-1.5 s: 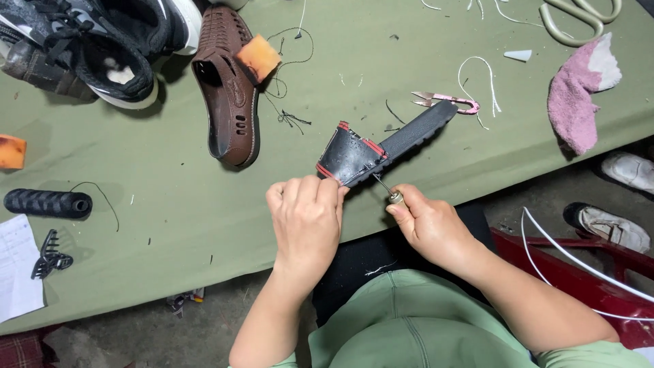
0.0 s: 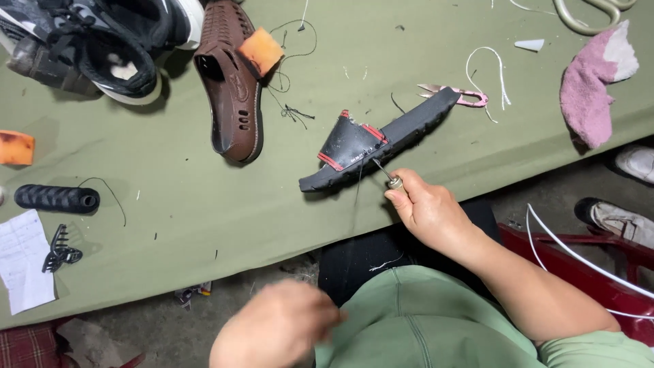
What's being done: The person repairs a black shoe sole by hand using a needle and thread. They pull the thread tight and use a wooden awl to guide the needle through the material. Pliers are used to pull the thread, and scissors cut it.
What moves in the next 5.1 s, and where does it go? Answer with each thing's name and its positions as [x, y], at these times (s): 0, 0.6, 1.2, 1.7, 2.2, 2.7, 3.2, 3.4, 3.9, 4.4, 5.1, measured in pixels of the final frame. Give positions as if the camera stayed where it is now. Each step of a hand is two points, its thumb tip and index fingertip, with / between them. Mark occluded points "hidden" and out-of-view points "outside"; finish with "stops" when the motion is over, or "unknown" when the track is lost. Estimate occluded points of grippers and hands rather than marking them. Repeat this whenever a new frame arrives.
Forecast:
black slide sandal with red trim: [378, 142] [379, 144] [388, 139] [388, 142] [389, 143] [388, 143] [387, 141] [387, 142] [388, 138] [368, 117] [380, 116]
wooden-handled awl: [392, 181] [393, 181] [395, 190] [400, 191] [401, 195] [400, 194] [402, 190] [402, 193] [402, 187] [470, 180] [403, 156]
black stitching thread: [357, 199] [360, 208] [360, 208] [360, 208] [360, 208] [360, 208] [360, 208] [360, 208] [360, 208] [368, 181] [381, 141]
left hand: [325, 329]/[342, 318] [344, 170]/[346, 152] [355, 180]/[347, 138] [353, 184]/[350, 137] [355, 186]/[351, 138] [356, 185]/[350, 139] [354, 182]/[350, 137] [354, 182]/[350, 137] [356, 181]/[349, 133] [350, 155]/[326, 123] [372, 162]/[347, 135]
right hand: [392, 194]/[395, 179] [392, 193]/[395, 178] [394, 204]/[396, 190] [399, 205]/[403, 189] [410, 195]/[395, 208] [401, 205]/[398, 193] [401, 204]/[404, 186] [404, 204]/[397, 190] [398, 201]/[399, 180] [459, 187]/[460, 174] [385, 148]/[384, 143]

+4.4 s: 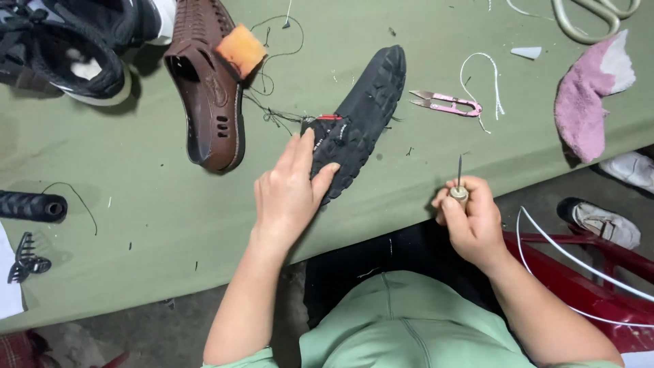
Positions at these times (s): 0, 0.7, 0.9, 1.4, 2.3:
black slide sandal with red trim: [355, 127] [367, 129] [368, 129] [359, 127] [371, 133]
wooden-handled awl: [459, 191] [391, 170] [392, 172] [408, 186] [402, 172]
black stitching thread: [354, 198] [368, 155] [367, 161] [358, 153] [367, 167]
left hand: [335, 167]/[309, 132] [358, 178]/[331, 148] [359, 178]/[333, 148] [350, 174]/[322, 146] [362, 180]/[335, 151]
right hand: [448, 198]/[449, 185] [372, 160]/[371, 156] [373, 168]/[372, 166] [385, 184]/[381, 166] [381, 172]/[377, 171]

